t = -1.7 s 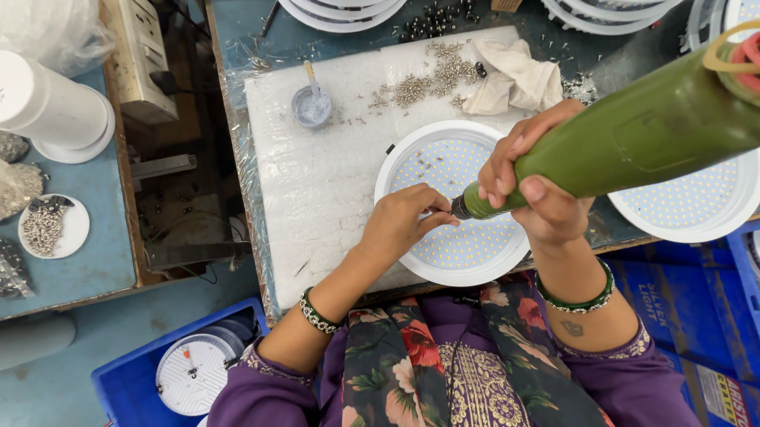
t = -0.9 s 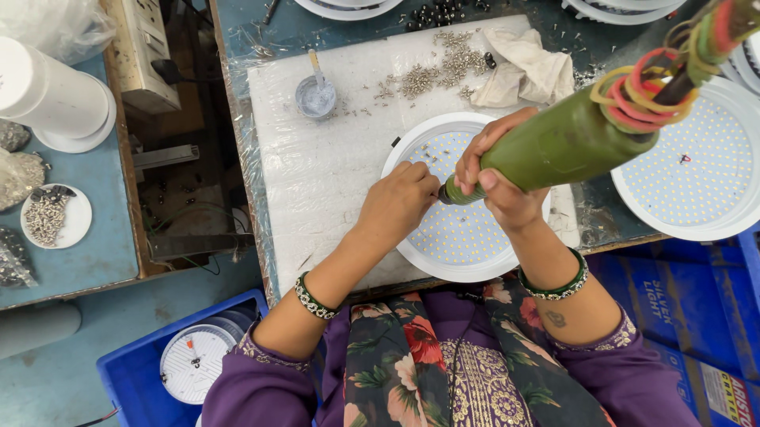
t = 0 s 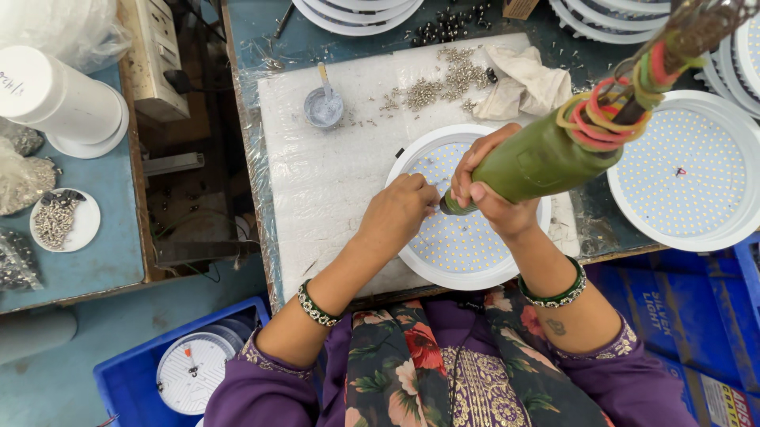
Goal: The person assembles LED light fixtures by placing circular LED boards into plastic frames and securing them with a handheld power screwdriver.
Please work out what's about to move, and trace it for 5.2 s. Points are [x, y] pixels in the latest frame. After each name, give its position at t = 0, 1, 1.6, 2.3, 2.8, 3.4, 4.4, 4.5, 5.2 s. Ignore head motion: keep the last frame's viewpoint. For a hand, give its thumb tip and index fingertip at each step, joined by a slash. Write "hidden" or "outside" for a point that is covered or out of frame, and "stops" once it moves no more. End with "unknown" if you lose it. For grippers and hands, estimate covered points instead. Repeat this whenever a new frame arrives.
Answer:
green power screwdriver: [537, 160] [642, 112] [712, 195] [727, 185] [727, 183] [734, 202] [680, 182] [672, 177] [676, 157]
left hand: [431, 213]/[433, 204] [408, 202]/[417, 189] [408, 194]/[412, 190] [495, 223]/[491, 193] [496, 216]/[494, 190] [516, 207]/[524, 177] [523, 198]/[538, 176] [524, 197]/[539, 175] [513, 178]/[516, 146]
right hand: [468, 183]/[480, 155] [555, 167]/[551, 137] [620, 229]/[619, 190] [633, 214]/[619, 175] [640, 212]/[625, 176] [636, 212]/[638, 176] [606, 191]/[616, 162] [602, 187]/[612, 158] [600, 181]/[607, 151]

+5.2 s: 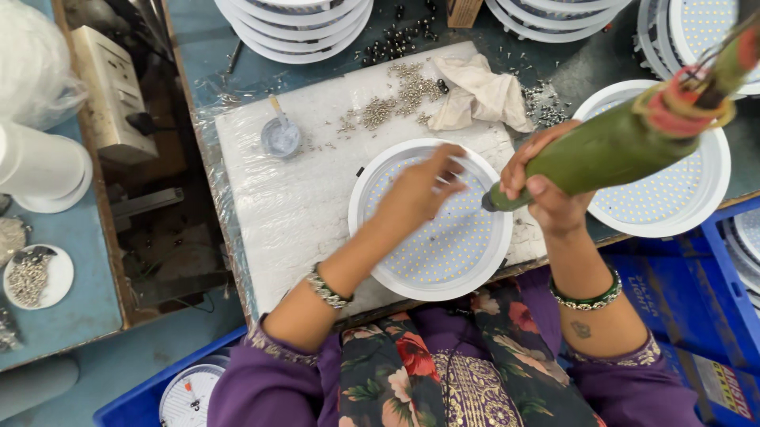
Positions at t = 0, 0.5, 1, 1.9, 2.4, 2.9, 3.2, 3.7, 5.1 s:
green power screwdriver: [596, 152] [571, 134] [568, 149] [542, 153] [492, 75] [485, 58] [485, 53] [509, 74] [534, 146]
left hand: [464, 184]/[462, 153] [384, 181]/[386, 177] [429, 226]/[421, 204] [419, 196]/[411, 165] [410, 152]/[414, 123] [408, 144]/[413, 120] [409, 145]/[411, 121] [389, 209]/[385, 197] [406, 226]/[393, 200]
right hand: [529, 184]/[536, 152] [497, 176]/[501, 145] [487, 198]/[489, 160] [473, 187]/[480, 146] [433, 108]/[442, 85] [428, 94]/[435, 79] [429, 90]/[436, 75] [454, 126]/[454, 102] [454, 200]/[452, 158]

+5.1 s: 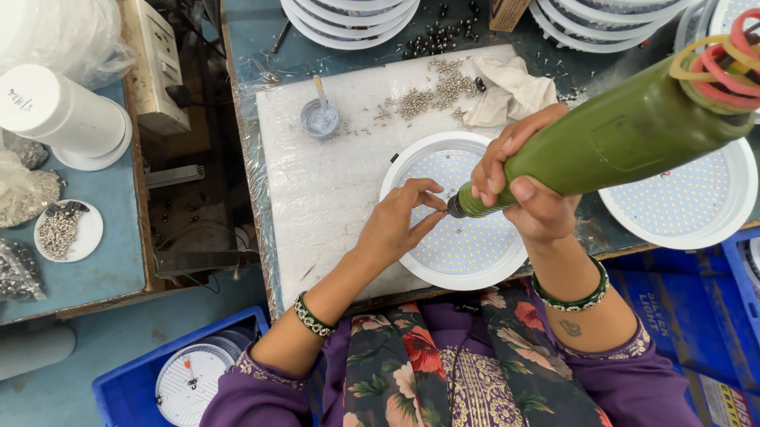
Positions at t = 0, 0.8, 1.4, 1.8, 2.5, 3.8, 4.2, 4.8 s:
green power screwdriver: [606, 136] [469, 138] [453, 142] [446, 147] [530, 124] [639, 210] [629, 220] [610, 262]
left hand: [442, 215]/[434, 188] [392, 211]/[394, 183] [390, 216]/[394, 191] [392, 217]/[391, 193] [396, 203]/[383, 179] [467, 247]/[462, 217] [468, 248]/[469, 219] [468, 259]/[478, 229]
right hand: [518, 181]/[518, 144] [412, 175]/[417, 148] [400, 179]/[404, 162] [397, 186]/[401, 175] [453, 166]/[458, 133] [578, 234]/[572, 198] [565, 247]/[562, 211] [538, 270]/[546, 235]

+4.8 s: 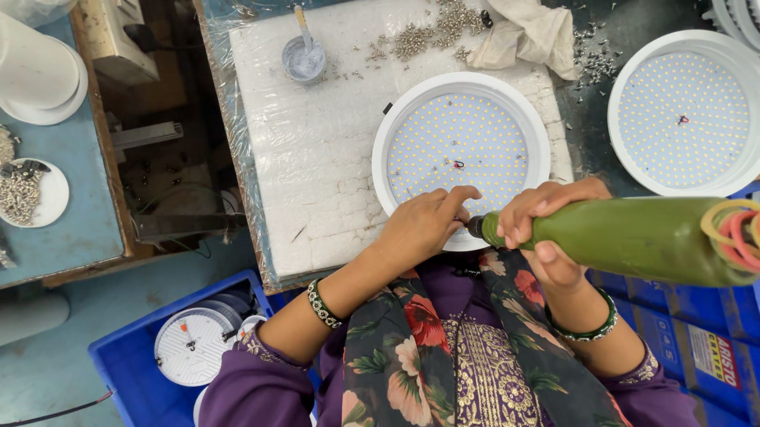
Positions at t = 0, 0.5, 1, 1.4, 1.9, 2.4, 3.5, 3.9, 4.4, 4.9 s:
green power screwdriver: [623, 237] [614, 243] [604, 212] [688, 193] [721, 191] [715, 163] [674, 148] [649, 114] [646, 105] [633, 93]
left hand: [463, 226]/[475, 194] [450, 237]/[477, 203] [463, 250]/[474, 199] [439, 213]/[434, 178] [438, 176]/[443, 170] [454, 164]/[452, 158] [485, 175]/[489, 144] [480, 161]/[489, 127] [481, 160]/[492, 127] [477, 153]/[484, 122]
right hand: [540, 246]/[552, 205] [529, 245]/[542, 209] [522, 228]/[530, 193] [638, 212]/[642, 175] [627, 209]/[637, 176] [626, 192]/[640, 149] [611, 167]/[623, 121] [563, 133]/[574, 103] [560, 129]/[570, 100] [546, 120]/[554, 97]

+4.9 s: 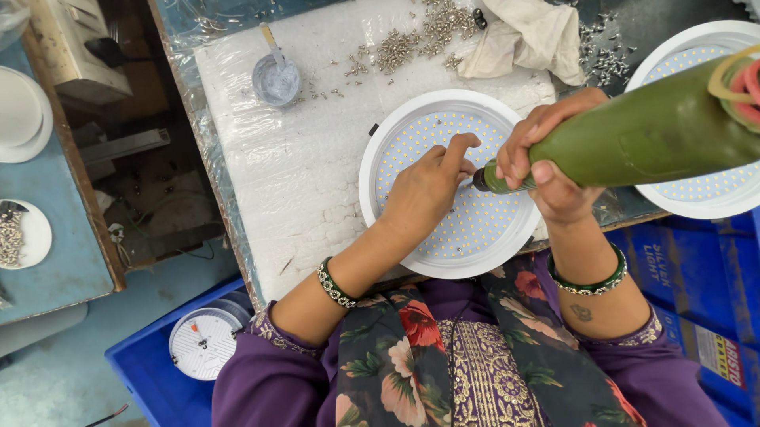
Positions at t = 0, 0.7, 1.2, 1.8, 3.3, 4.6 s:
green power screwdriver: [629, 136] [642, 126] [695, 77] [578, 118] [555, 159] [530, 166]
round white LED light fixture: [452, 184] [452, 184] [476, 176] [470, 175] stops
left hand: [467, 175]/[471, 144] [401, 132]/[379, 99] [434, 104]/[427, 90] [427, 105]/[429, 86] [410, 122]/[402, 126] [413, 124]/[406, 128]
right hand: [534, 166]/[543, 133] [545, 156]/[559, 115] [600, 111]/[607, 73] [530, 149]/[520, 111] [678, 186]/[558, 122] [624, 212]/[511, 134]

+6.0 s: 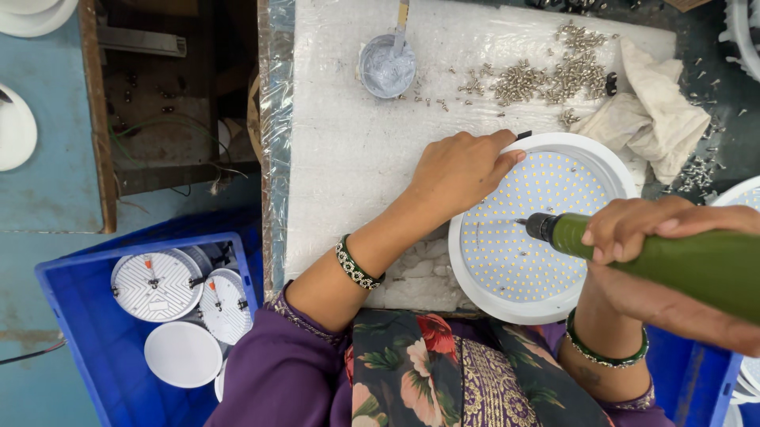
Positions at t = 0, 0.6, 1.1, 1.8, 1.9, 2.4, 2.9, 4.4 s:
green power screwdriver: [659, 259] [649, 275] [668, 268] [637, 241] [638, 245] [622, 241] [610, 247] [600, 236]
right hand: outside/[662, 238] outside/[659, 250] outside/[696, 242] outside/[659, 215] [753, 360]/[656, 214] [722, 356]/[639, 219] [727, 349]/[639, 217] [705, 347]/[622, 207]

